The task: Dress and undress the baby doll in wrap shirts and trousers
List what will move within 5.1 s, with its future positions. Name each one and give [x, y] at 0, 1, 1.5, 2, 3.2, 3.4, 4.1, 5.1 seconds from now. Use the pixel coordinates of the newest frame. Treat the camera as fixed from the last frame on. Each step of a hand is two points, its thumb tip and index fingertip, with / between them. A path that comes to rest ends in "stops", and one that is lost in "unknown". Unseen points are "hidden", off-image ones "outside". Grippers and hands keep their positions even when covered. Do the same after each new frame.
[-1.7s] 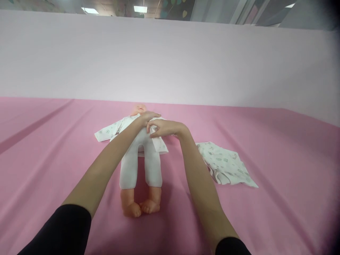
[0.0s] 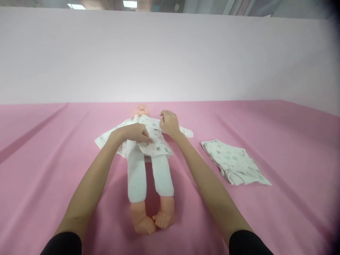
left hand: [153, 142]/[142, 144] [145, 126]/[148, 128] [141, 115]/[142, 115] [143, 117]/[144, 116] [142, 116]/[142, 115] [141, 116]/[141, 115] [141, 117]/[141, 114] [141, 114]/[141, 110]
right hand: [164, 119]/[160, 117] [148, 116]/[147, 113] [147, 117]/[146, 113] [147, 117]/[148, 113] [148, 117]/[143, 111] [146, 117]/[143, 111] [146, 117]/[148, 113] [145, 116]/[142, 115]

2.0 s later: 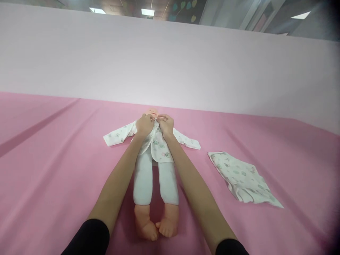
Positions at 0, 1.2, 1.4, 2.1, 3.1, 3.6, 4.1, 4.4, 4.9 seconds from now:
left hand: [153, 119]/[153, 119] [152, 118]/[152, 117] [151, 119]/[151, 117] [151, 119]/[151, 117] [151, 116]/[152, 112] [150, 123]/[154, 124] [147, 130]/[153, 130] [151, 124]/[156, 124] [151, 123]/[153, 119]

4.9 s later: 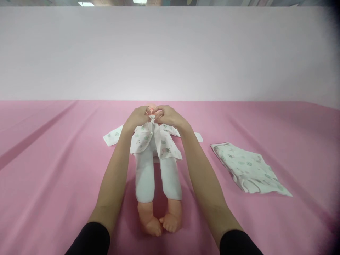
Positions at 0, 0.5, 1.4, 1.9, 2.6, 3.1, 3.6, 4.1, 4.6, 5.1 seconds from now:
left hand: [149, 120]/[151, 116] [149, 120]/[151, 118] [152, 120]/[149, 114] [151, 120]/[151, 114] [146, 134]/[147, 136] [147, 135]/[149, 134] stops
right hand: [158, 123]/[152, 115] [154, 123]/[153, 111] [154, 122]/[151, 114] [154, 118]/[155, 118] [150, 139]/[154, 138] [149, 136]/[148, 137] [154, 135]/[150, 133] [157, 136]/[152, 132] stops

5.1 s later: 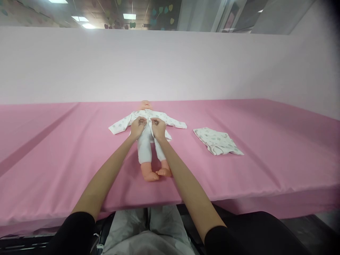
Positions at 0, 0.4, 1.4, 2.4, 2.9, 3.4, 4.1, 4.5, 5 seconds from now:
left hand: [146, 122]/[146, 120] [146, 122]/[146, 120] [146, 121]/[146, 121] [146, 121]/[146, 119] [143, 122]/[144, 121] [148, 113]/[145, 116] [147, 112]/[148, 114] [148, 111]/[151, 112] [145, 109]/[146, 112]
right hand: [153, 121]/[150, 119] [152, 121]/[148, 120] [148, 123]/[147, 123] [148, 123]/[147, 124] [150, 121]/[148, 122] [148, 115]/[149, 115] [153, 114]/[150, 111] [154, 110]/[151, 106] [150, 109]/[146, 111]

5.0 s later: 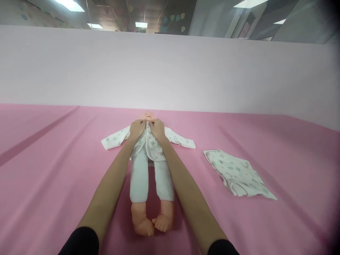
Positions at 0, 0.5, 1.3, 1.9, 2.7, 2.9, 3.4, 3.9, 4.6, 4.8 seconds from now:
white printed wrap shirt: [149, 142] [150, 142] [148, 142] [152, 140] [100, 180] stops
white printed baby trousers: [237, 174] [237, 174] [237, 174] [237, 174] [234, 172] [235, 176] [172, 200] [116, 214] [122, 211] [131, 201]
left hand: [146, 121]/[147, 124] [149, 122]/[149, 122] [143, 128]/[150, 122] [135, 129]/[137, 127] [208, 164]/[207, 162] [194, 170]/[194, 165] [155, 136]/[161, 118] [129, 134]/[132, 130] [130, 132]/[134, 126] [138, 129]/[133, 135]
right hand: [151, 122]/[147, 123] [152, 122]/[149, 124] [146, 126]/[148, 124] [188, 121]/[188, 116] [223, 168]/[225, 165] [231, 168]/[219, 159] unknown

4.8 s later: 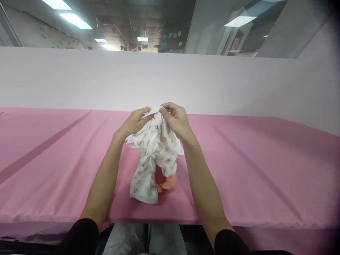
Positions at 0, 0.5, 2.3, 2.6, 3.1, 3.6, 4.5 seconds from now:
white printed baby trousers: [154, 148] [153, 150] [161, 143] [155, 141] [166, 136] [171, 133] [169, 124]
left hand: [154, 115]/[150, 121] [153, 134]/[154, 125] [158, 122]/[153, 126] [154, 104]/[153, 114] [160, 129]/[159, 124] [163, 124]/[167, 120] [161, 119]/[161, 119]
right hand: [158, 107]/[158, 110] [153, 126]/[152, 129] [160, 109]/[157, 116] [153, 133]/[149, 123] [162, 111]/[157, 115] [171, 109]/[161, 112] [165, 115]/[156, 114]

